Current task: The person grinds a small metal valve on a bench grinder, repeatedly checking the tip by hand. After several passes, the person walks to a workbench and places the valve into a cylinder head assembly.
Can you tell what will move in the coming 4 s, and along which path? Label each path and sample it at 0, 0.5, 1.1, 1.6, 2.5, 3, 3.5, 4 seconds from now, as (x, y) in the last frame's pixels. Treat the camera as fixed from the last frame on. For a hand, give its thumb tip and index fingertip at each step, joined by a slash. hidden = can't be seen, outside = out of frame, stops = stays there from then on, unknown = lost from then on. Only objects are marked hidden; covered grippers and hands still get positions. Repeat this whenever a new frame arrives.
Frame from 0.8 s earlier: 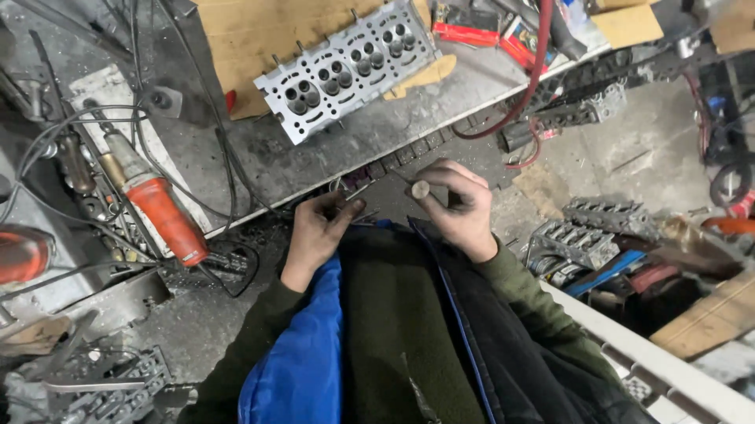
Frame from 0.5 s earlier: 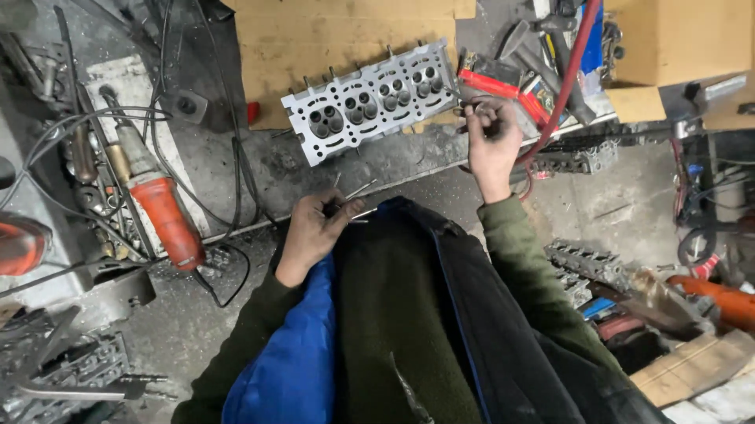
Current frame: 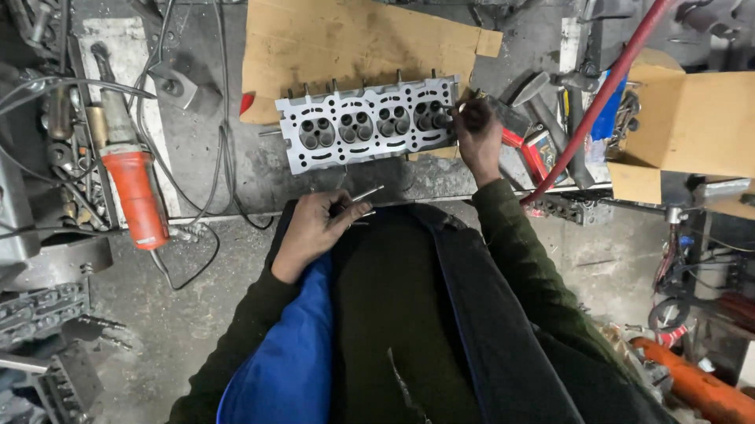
small metal engine valve: (453, 112) (449, 142) (439, 138) (518, 154) stops
small metal engine valve: hidden hidden hidden hidden (386, 246) (412, 248) (437, 252) (481, 236)
bunch of engine valves: (347, 205) (360, 216) (372, 210) (357, 194) (368, 234) (390, 243) (408, 249) (407, 250)
left hand: (366, 209)/(352, 215) (380, 220)/(365, 227) (389, 205)/(369, 226) (374, 196)/(368, 207) (400, 239)/(402, 221) (426, 249)/(424, 229) (446, 259)/(442, 236) (444, 258)/(441, 243)
right hand: (454, 112)/(462, 107) (450, 145)/(454, 137) (445, 145)/(450, 134) (398, 204)/(398, 180) (424, 227)/(416, 216) (448, 232)/(434, 216) (454, 238)/(445, 221) (488, 216)/(501, 212)

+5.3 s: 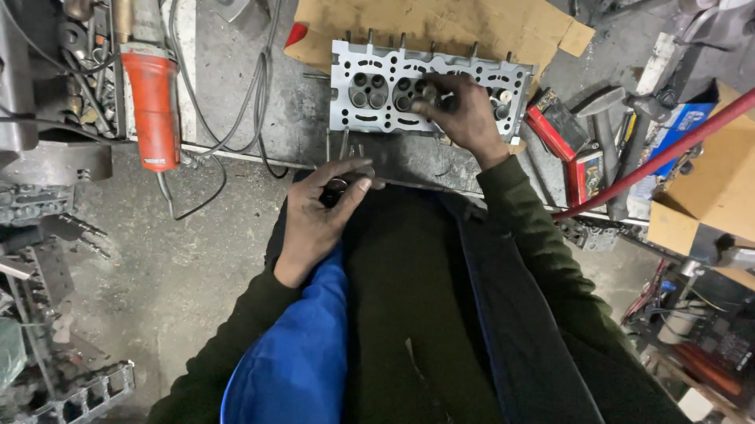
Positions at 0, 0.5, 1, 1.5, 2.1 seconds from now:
small metal engine valve: (421, 88) (508, 114) stops
small metal engine valve: hidden (425, 175) (467, 233) (452, 233) (439, 250)
bunch of engine valves: (336, 186) (395, 178) (391, 208) (409, 223) (402, 240)
left hand: (368, 186)/(369, 161) (429, 184)/(433, 157) (407, 215)/(399, 219) (441, 235)/(443, 222) (436, 250)/(433, 239)
right hand: (415, 113)/(426, 83) (432, 189)/(421, 163) (471, 235)/(467, 227) (459, 239)/(456, 213) (446, 253)/(440, 227)

